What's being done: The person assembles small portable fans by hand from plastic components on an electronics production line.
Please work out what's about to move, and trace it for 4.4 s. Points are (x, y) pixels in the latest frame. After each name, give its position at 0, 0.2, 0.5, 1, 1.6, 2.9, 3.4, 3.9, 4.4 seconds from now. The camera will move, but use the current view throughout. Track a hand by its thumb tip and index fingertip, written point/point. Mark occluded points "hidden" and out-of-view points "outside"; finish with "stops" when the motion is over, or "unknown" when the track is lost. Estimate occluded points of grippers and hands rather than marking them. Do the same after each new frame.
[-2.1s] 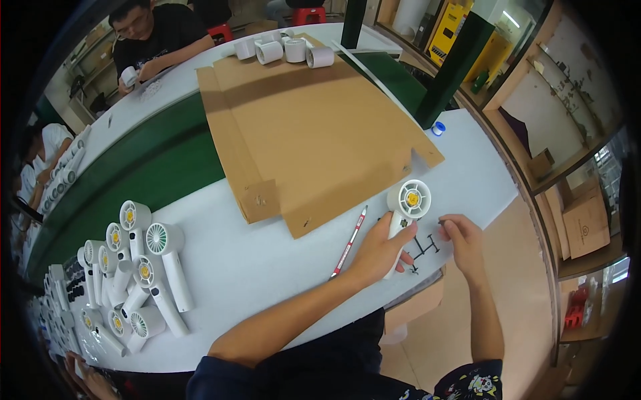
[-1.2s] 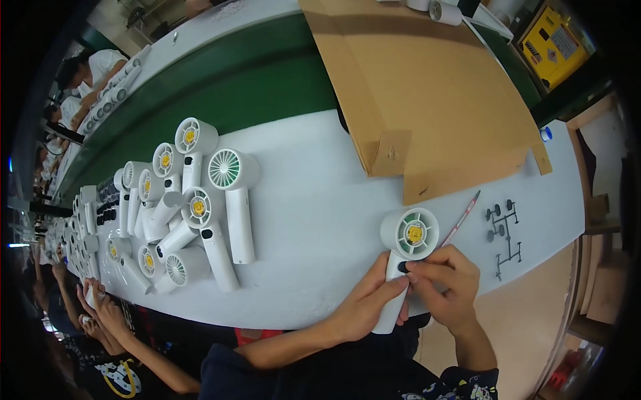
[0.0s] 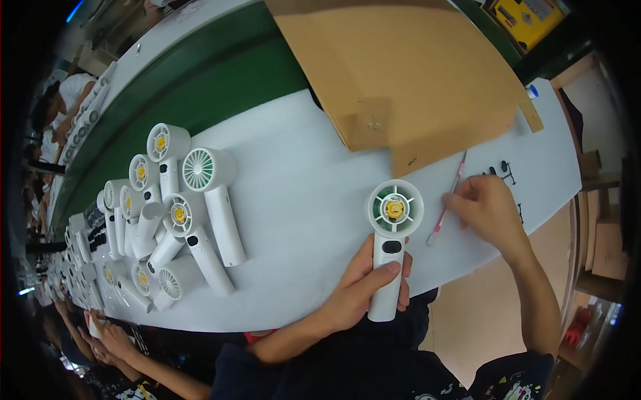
white handheld fan: (391, 245) (388, 247) (396, 247) (405, 245) (409, 244) (313, 240) (114, 297) hidden hidden
red craft knife: (448, 200) (463, 203) (492, 235) (467, 267) (453, 303) (471, 209) (469, 206) (457, 220) (462, 206)
black oval cover: (392, 247) (388, 248) (396, 248) (403, 245) (404, 244) (310, 245) hidden hidden hidden
left hand: (398, 265)/(408, 241) (393, 266)/(406, 241) (398, 264)/(406, 244) (409, 263)/(411, 242) (411, 270)/(415, 240) (321, 244)/(325, 232) (121, 288)/(126, 292) (102, 214)/(77, 212) outside
right hand: (452, 199)/(461, 209) (466, 203)/(469, 211) (472, 238)/(477, 233) (432, 261)/(437, 267) (403, 270)/(422, 274) (447, 233)/(461, 198) (440, 234)/(451, 210) (428, 246)/(440, 221) (509, 236)/(520, 226)

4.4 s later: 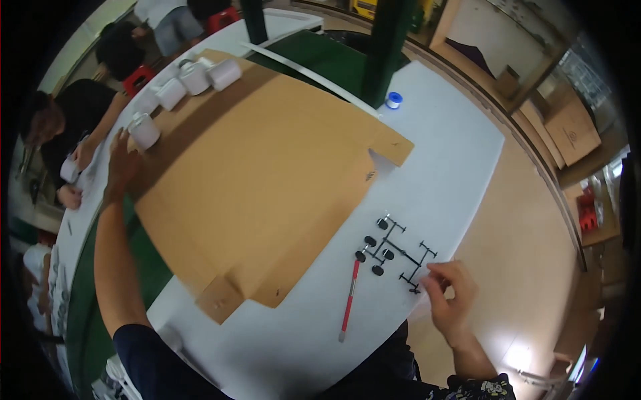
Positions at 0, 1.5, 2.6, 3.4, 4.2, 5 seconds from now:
white handheld fan: (142, 129) (301, 343) (289, 347) (288, 348) (289, 346) (292, 345)
black oval cover: hidden (344, 338) (284, 354) (282, 355) (284, 350) (290, 349)
left hand: (127, 151)/(125, 129) (288, 347)/(310, 341) (293, 364)/(284, 344) (292, 363)/(285, 346) (294, 364)/(285, 343) (302, 365)/(282, 343)
right hand: (421, 281)/(426, 268) (358, 327)/(361, 323) (297, 355)/(286, 353) (302, 350)/(281, 353) (296, 357)/(286, 352) (304, 348)/(292, 349)

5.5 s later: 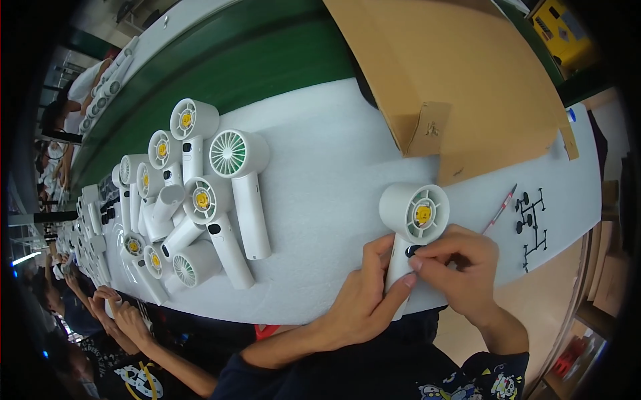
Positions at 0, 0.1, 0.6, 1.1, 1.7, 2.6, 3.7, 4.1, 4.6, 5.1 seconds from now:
white handheld fan: (410, 248) (410, 247) (414, 248) (413, 243) (412, 245) (425, 243) (431, 242) stops
red craft knife: (494, 219) (494, 219) (481, 237) (492, 274) (512, 256) (489, 284) (490, 284) (487, 291) (476, 301) (473, 302)
black oval cover: (413, 251) (415, 251) (415, 250) (413, 246) (411, 247) (422, 245) (427, 244) stops
left hand: (408, 279)/(397, 239) (408, 278)/(395, 239) (410, 274)/(409, 238) (410, 266)/(408, 234) (409, 256)/(407, 240) (421, 264)/(413, 240) (424, 266)/(411, 240) stops
right hand: (417, 265)/(421, 256) (414, 266)/(426, 257) (489, 242)/(489, 235) (502, 253)/(499, 245) (475, 255)/(481, 248) (433, 262)/(435, 266) (434, 261)/(446, 261) (436, 262)/(441, 263) (432, 267)/(441, 268) (430, 265)/(439, 267)

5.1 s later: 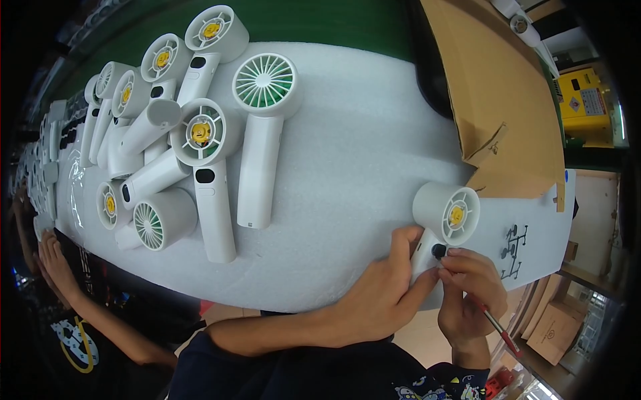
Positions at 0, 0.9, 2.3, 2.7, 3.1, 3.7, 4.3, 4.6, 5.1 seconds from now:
white handheld fan: (436, 248) (429, 243) (412, 228) (56, 226) (91, 182) (82, 237) stops
red craft knife: (484, 310) (469, 328) (473, 239) stops
black plastic sprue: (513, 253) (513, 253) (513, 253) (513, 253) (513, 253) (501, 256) (508, 263) (479, 263) (477, 275)
left hand: (431, 272)/(418, 240) (427, 276)/(419, 236) (420, 242)/(414, 240) (59, 221)/(63, 195) (87, 217)/(81, 201) (337, 129)/(355, 46) (520, 261)/(516, 249) (499, 249)/(486, 254) (499, 270)/(488, 273)
right hand: (439, 270)/(454, 273) (427, 271)/(442, 274) (448, 263)/(456, 251) (449, 263)/(456, 250) (439, 277)/(449, 267) (507, 238)/(515, 231) (531, 245)/(534, 243) (522, 259)/(527, 255) (500, 267)/(503, 254)

